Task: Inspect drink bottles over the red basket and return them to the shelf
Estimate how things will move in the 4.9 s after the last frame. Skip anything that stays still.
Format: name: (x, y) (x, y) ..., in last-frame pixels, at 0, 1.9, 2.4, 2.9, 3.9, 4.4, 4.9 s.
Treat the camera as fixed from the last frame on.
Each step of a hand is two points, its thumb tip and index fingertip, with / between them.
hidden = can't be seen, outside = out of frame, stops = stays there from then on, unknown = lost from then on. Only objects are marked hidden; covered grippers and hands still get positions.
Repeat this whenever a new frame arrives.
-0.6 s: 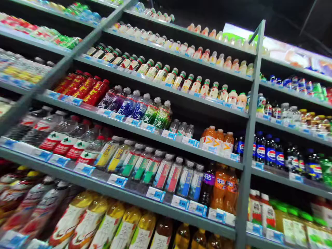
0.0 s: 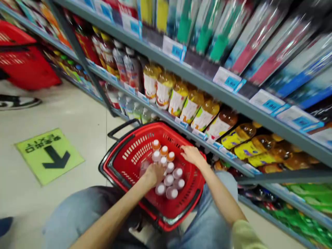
orange drink bottle with white label: (171, 158) hidden hidden (173, 168) (193, 174) (186, 174) (178, 178)
left hand: (163, 186)/(163, 180) (165, 175)/(169, 173) (163, 177)/(166, 172) (164, 173)/(169, 171) (193, 205)/(192, 170) (185, 189)/(188, 182) (175, 184)/(183, 198)

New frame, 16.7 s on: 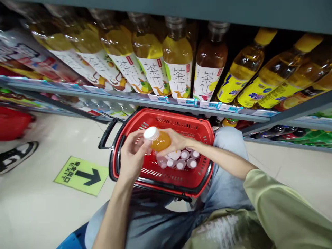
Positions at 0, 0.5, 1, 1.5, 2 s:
orange drink bottle with white label: (160, 141) (178, 127) (180, 127) (177, 130) (173, 131)
left hand: (153, 142)/(147, 134) (180, 147)/(179, 137) (182, 151)/(179, 141) (169, 149)/(163, 140) (170, 149)/(160, 138)
right hand: (159, 156)/(156, 143) (184, 109)/(170, 115) (188, 104)/(170, 114) (190, 98)/(180, 106) (182, 104)/(181, 108)

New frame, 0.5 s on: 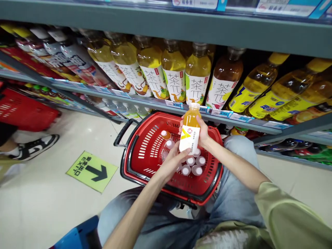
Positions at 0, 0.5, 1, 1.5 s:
left hand: (192, 149)/(190, 140) (195, 153)/(190, 144) (180, 151)/(176, 142) (181, 151)/(173, 139)
right hand: (197, 114)/(183, 119) (202, 109)/(184, 118) (204, 105)/(194, 111) (197, 109)/(195, 113)

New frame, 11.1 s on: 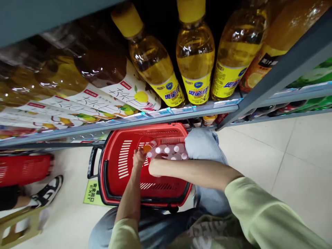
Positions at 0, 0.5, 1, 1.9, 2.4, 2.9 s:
orange drink bottle with white label: (146, 149) (137, 161) (134, 170) (134, 175) (131, 147) (137, 152)
left hand: (146, 153)/(144, 150) (135, 161)/(130, 162) (126, 169)/(124, 170) (110, 165)/(128, 154) (149, 168)/(133, 149) unknown

